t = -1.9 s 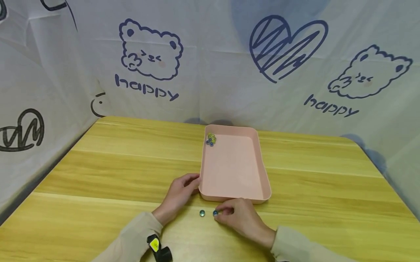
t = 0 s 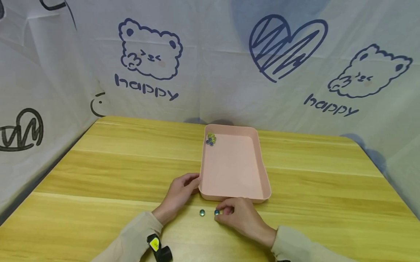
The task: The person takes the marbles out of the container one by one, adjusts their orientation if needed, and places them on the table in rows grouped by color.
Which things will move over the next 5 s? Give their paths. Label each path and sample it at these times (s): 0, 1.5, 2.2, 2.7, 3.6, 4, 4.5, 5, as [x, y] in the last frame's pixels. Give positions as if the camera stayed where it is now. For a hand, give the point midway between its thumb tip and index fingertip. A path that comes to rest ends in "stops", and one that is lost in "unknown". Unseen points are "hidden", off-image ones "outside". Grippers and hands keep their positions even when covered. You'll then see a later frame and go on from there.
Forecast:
right hand: [214, 210] [214, 210] [221, 216] [221, 211] [220, 175] [228, 149] [229, 131] [220, 135]

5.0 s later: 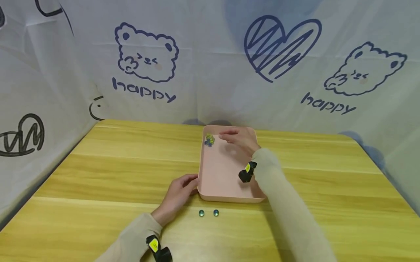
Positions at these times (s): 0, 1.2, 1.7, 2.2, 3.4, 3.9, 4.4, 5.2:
light blue glass marble: hidden hidden hidden hidden [213, 142] [214, 137] [216, 132] [217, 138]
right hand: [218, 135] [209, 142] [210, 144] [209, 144] [210, 141] [213, 136] [213, 132] [215, 136]

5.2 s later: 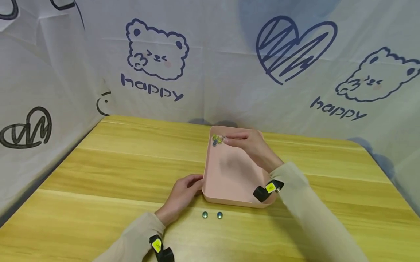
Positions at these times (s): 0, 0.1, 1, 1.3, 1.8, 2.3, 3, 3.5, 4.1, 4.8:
light blue glass marble: [224, 139] [225, 140] [229, 158] [225, 160] [226, 161] [228, 167] [231, 178] [233, 187] [233, 196] [234, 213]
right hand: [222, 137] [224, 139] [225, 158] [222, 160] [223, 160] [223, 166] [227, 176] [229, 183] [229, 193] [229, 209]

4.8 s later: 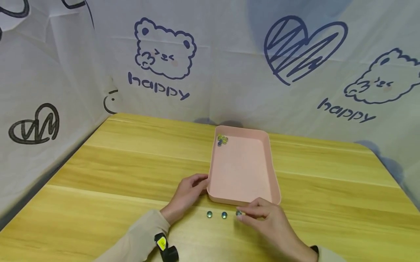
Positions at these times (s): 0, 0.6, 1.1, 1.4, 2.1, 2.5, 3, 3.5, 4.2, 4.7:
light blue glass marble: [239, 213] [241, 219] stops

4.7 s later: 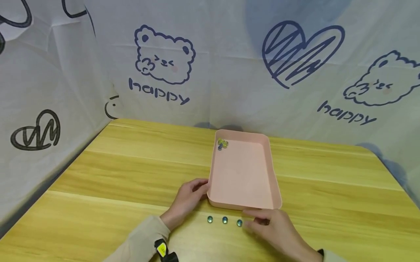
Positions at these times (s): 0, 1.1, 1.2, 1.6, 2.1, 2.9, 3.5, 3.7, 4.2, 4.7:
right hand: [239, 214] [247, 162] [248, 159] [243, 147] [238, 135] [222, 144] [218, 148] stops

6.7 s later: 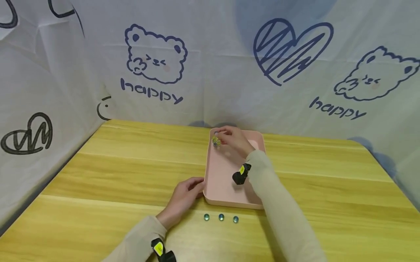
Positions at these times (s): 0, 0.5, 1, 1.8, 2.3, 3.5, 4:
blue glass marble: [216, 134] [217, 137] [217, 144] [239, 152] [245, 165] [246, 180] [246, 191]
right hand: [213, 134] [215, 137] [216, 143] [235, 152] [240, 164] [242, 179] [243, 189]

